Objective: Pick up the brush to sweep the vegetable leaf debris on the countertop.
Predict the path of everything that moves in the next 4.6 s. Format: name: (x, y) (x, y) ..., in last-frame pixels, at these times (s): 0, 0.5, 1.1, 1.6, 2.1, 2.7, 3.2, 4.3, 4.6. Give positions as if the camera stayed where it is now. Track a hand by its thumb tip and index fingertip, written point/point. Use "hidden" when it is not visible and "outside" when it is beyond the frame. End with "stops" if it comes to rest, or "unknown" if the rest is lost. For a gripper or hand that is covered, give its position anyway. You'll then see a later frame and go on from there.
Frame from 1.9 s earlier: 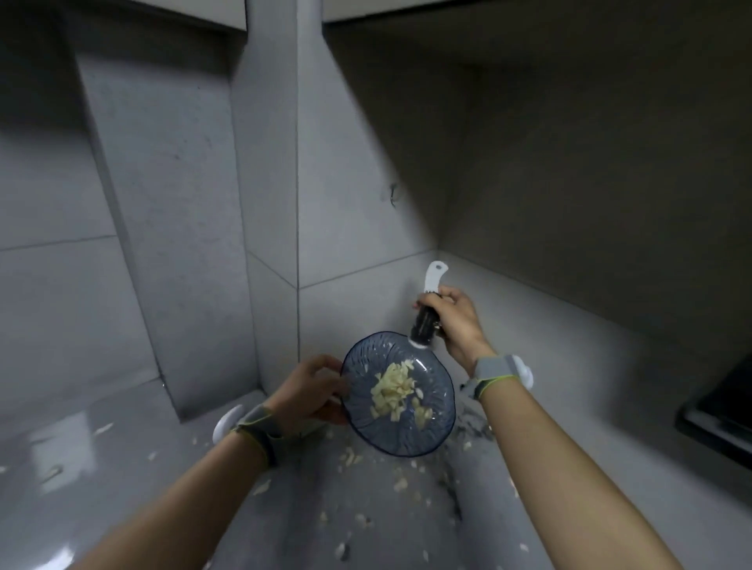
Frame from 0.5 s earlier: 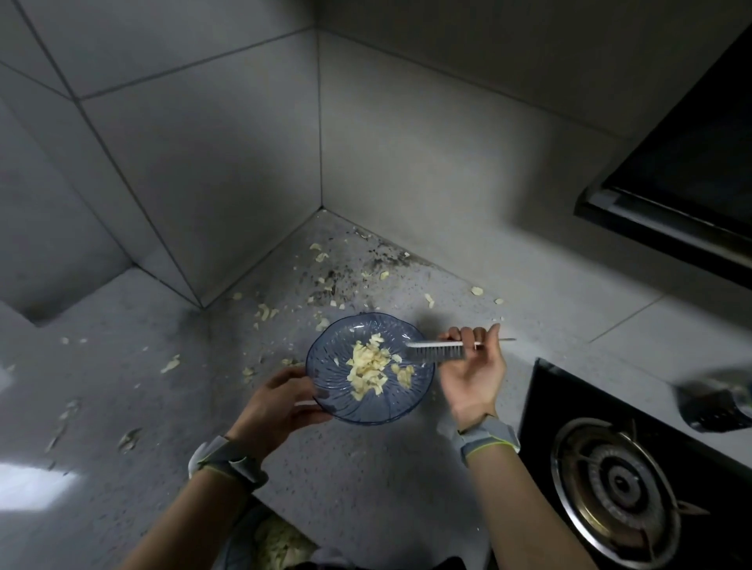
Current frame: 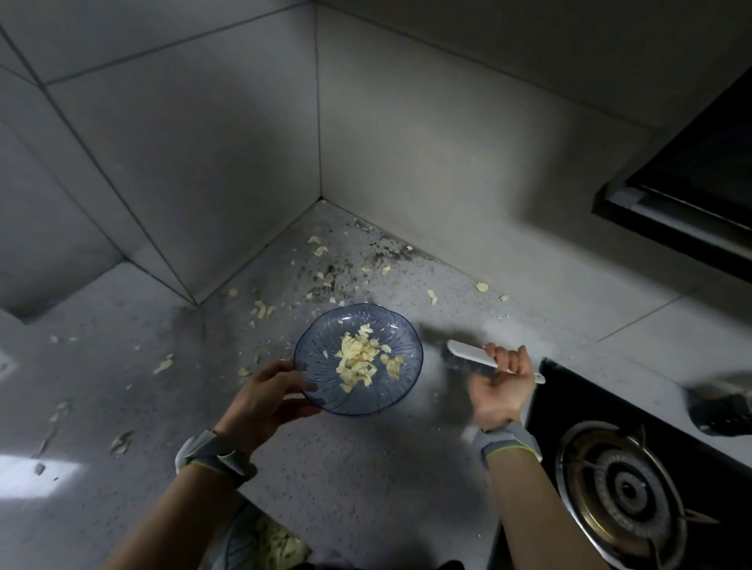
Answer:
blue glass plate with vegetable scraps: (358, 360) (373, 355) (370, 336) (367, 320) (358, 320) (351, 312) (337, 310) (304, 290) (300, 287)
white brush with black bristles: (484, 360) (463, 343) (526, 317) (534, 326) (481, 305) (458, 291) (423, 282) (424, 262) (390, 252)
loose pale vegetable leaf debris: (331, 283) (331, 283) (331, 283) (331, 283) (383, 273) (385, 275) (393, 294) (384, 323) (386, 326)
left hand: (310, 384)/(311, 370) (326, 370)/(325, 355) (330, 353)/(327, 338) (328, 337)/(325, 322) (317, 335)/(315, 321) (312, 326)/(308, 311) (298, 325)/(294, 311) (266, 309)/(264, 296) (258, 307)/(259, 293)
right hand: (515, 349)/(514, 371) (494, 328)/(477, 322) (539, 330)/(531, 320) (539, 350)/(543, 339) (503, 342)/(498, 307) (476, 310)/(464, 292) (439, 291)/(428, 290) (434, 284)/(435, 278) (409, 264)/(403, 263)

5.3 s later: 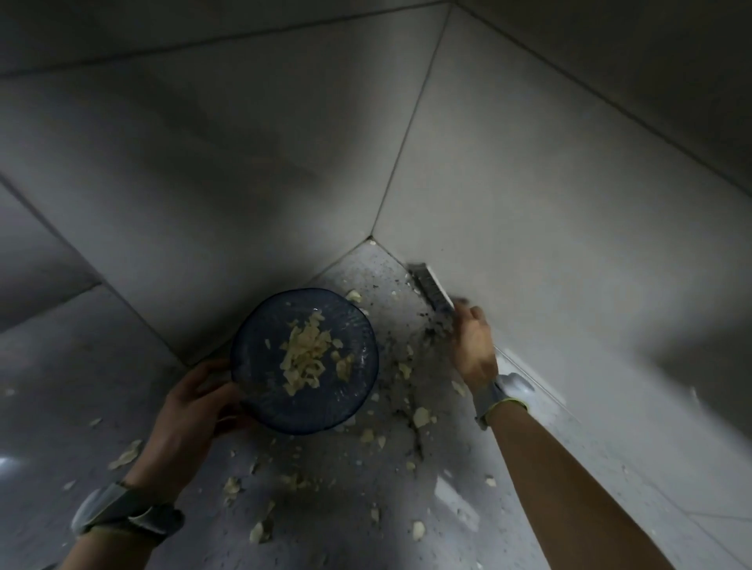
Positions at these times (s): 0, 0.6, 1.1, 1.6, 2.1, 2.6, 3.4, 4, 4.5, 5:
blue glass plate with vegetable scraps: (304, 361) (301, 358) (295, 359) (297, 359) (297, 360) (290, 361) (284, 371) (264, 394) (259, 455) (250, 489)
white brush with black bristles: (438, 295) (438, 294) (393, 318) (420, 299) (410, 286) (414, 282) (416, 281) (413, 316) (452, 341) (405, 351)
loose pale vegetable leaf debris: (388, 423) (382, 420) (383, 419) (382, 421) (382, 419) (380, 420) (379, 420) (375, 422) (380, 422) (368, 423)
left hand: (243, 385)/(243, 364) (237, 386)/(240, 364) (232, 388)/(236, 363) (233, 388)/(235, 365) (233, 388)/(236, 364) (224, 389)/(227, 364) (214, 399)/(221, 377) (182, 426)/(190, 400) (171, 492)/(183, 460) (162, 541)/(172, 492)
right hand: (457, 330)/(449, 304) (457, 329)/(445, 305) (427, 333)/(405, 322) (437, 332)/(428, 310) (433, 310)/(423, 296) (427, 301)/(421, 284) (428, 305)/(424, 284) (441, 341)/(428, 323) (473, 369)/(466, 351) (442, 370)/(425, 357)

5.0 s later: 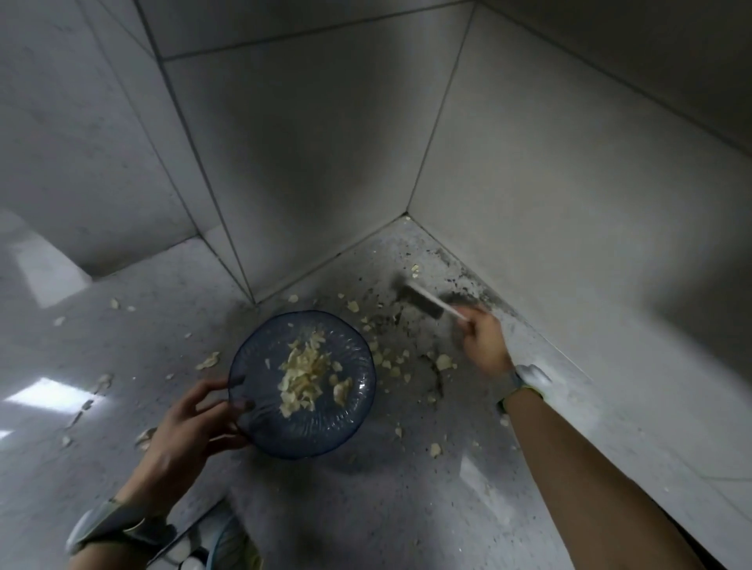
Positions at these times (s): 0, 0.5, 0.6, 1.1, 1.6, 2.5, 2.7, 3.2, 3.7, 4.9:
blue glass plate with vegetable scraps: (302, 384) (299, 390) (301, 393) (283, 398) (273, 394) (274, 395) (277, 391) (253, 395) (258, 398) (261, 424)
white brush with black bristles: (432, 304) (403, 308) (388, 328) (410, 282) (403, 267) (445, 279) (394, 315) (381, 268) (373, 306) (484, 354)
loose pale vegetable leaf debris: (397, 360) (391, 358) (392, 362) (383, 359) (382, 360) (383, 361) (383, 360) (379, 365) (383, 364) (386, 365)
left hand: (241, 404)/(246, 378) (232, 408)/(236, 383) (235, 410)/(239, 386) (215, 426)/(216, 400) (207, 425)/(209, 398) (206, 425)/(209, 399) (209, 422)/(212, 394) (185, 434)/(189, 404) (186, 435)/(192, 405) (202, 477)/(198, 443)
right hand: (464, 321)/(450, 311) (439, 313)/(423, 304) (422, 324)/(407, 320) (442, 301)/(440, 298) (428, 290)/(421, 274) (461, 300)/(463, 288) (429, 327)/(412, 315) (404, 287)/(397, 273) (409, 306)/(393, 301) (509, 392)/(501, 368)

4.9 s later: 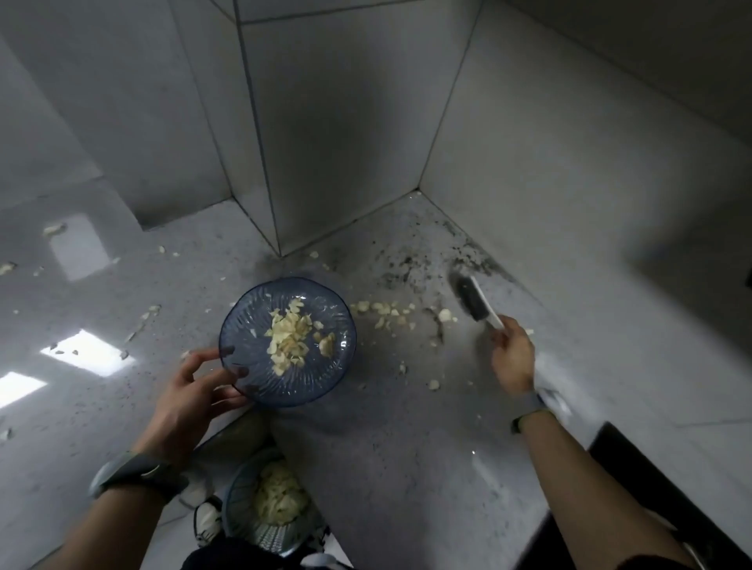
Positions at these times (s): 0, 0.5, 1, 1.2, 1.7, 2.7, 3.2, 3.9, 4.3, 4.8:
blue glass plate with vegetable scraps: (288, 342) (331, 352) (325, 350) (323, 350) (320, 345) (307, 342) (300, 352) (267, 358) (249, 349) (250, 351)
white brush with black bristles: (481, 304) (544, 355) (438, 323) (512, 320) (384, 320) (504, 357) (437, 372) (505, 445) (337, 380) (548, 419)
loose pale vegetable leaf debris: (394, 314) (417, 321) (410, 313) (399, 311) (370, 291) hidden hidden (318, 374) (303, 345) (302, 338)
left hand: (240, 376)/(237, 352) (288, 377)/(285, 359) (279, 377)/(275, 356) (277, 378)/(275, 354) (272, 373)/(269, 350) (261, 371)/(260, 351) (249, 381)/(252, 357) (211, 381)/(219, 355) (193, 378)/(201, 350) (193, 382)/(198, 358)
right hand: (501, 336)/(496, 318) (556, 391)/(559, 375) (449, 356)/(442, 337) (512, 357)/(520, 340) (408, 363)/(398, 335) (503, 396)/(511, 375) (443, 410)/(451, 388) (488, 495)/(508, 473) (332, 432)/(344, 399) (520, 452)/(549, 444)

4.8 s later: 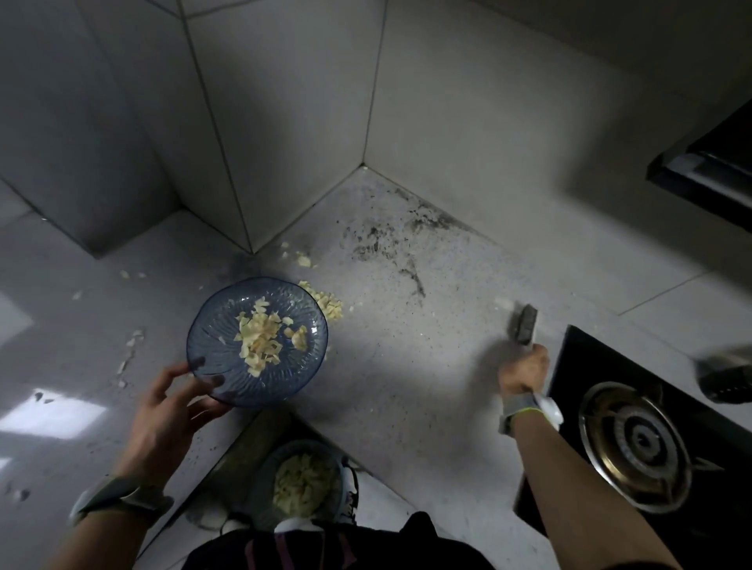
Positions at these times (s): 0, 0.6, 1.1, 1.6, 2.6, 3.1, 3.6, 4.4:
blue glass plate with vegetable scraps: (257, 342) (280, 330) (200, 344) (152, 358) (146, 360) (127, 373) (132, 372) (102, 392)
white brush with black bristles: (526, 333) (358, 325) (372, 300) (329, 249) (324, 257) (303, 247) (336, 222) (343, 229)
loose pale vegetable leaf debris: (325, 306) (325, 306) (325, 306) (285, 309) (288, 311) (285, 319) (289, 324) (293, 328)
left hand: (212, 384)/(210, 362) (239, 370)/(230, 352) (172, 397)/(155, 381) (117, 416)/(98, 402) (115, 420)/(96, 405) (98, 435)/(75, 425) (106, 434)/(81, 424) (83, 459)/(55, 451)
right hand: (511, 365)/(532, 353) (373, 368)/(369, 335) (377, 324)/(379, 311) (343, 269)/(342, 270) (354, 271)/(343, 257) (336, 266)/(326, 252) (361, 247)/(359, 232) (359, 256)/(363, 243)

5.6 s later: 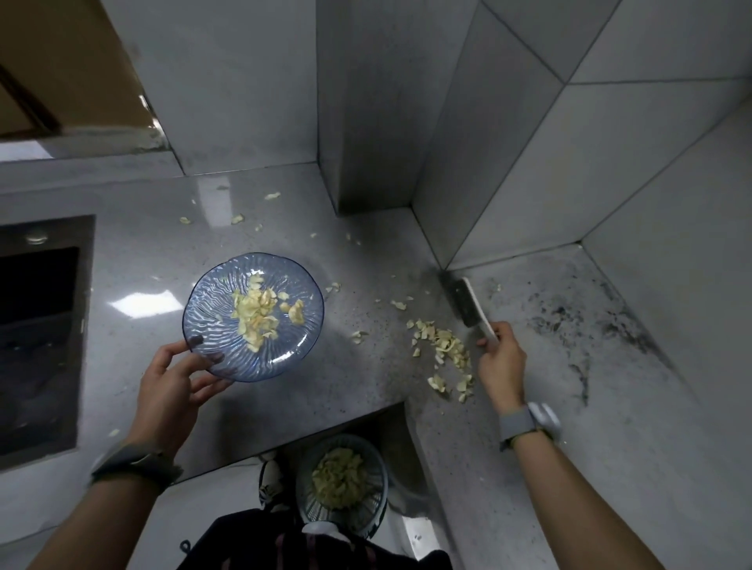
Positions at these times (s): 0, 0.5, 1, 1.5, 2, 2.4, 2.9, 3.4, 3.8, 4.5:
blue glass plate with vegetable scraps: (253, 317) (141, 310) (44, 351) (33, 365) (78, 338) (77, 342) (131, 337) (87, 350) (118, 346) (114, 302)
white brush with black bristles: (474, 310) (304, 344) (106, 440) (223, 357) (191, 394) (220, 389) (336, 339) (173, 317) (281, 304) (220, 295)
loose pale vegetable leaf debris: (445, 353) (445, 353) (445, 353) (445, 353) (445, 353) (445, 353) (429, 349) (415, 346) (407, 340) (414, 332)
left hand: (212, 360)/(203, 340) (102, 362)/(84, 348) (1, 417)/outside outside (41, 406)/(17, 384) (37, 410)/(14, 387) (91, 397)/(68, 376) (44, 416)/(22, 396) (76, 407)/(51, 386) (75, 365)/(50, 341)
right hand: (495, 345)/(484, 335) (315, 370)/(317, 368) (160, 451)/(152, 441) (216, 389)/(227, 390) (203, 427)/(217, 423) (222, 424)/(234, 426) (333, 361)/(342, 372) (172, 351)/(184, 351) (271, 322)/(277, 329) (215, 324)/(224, 328)

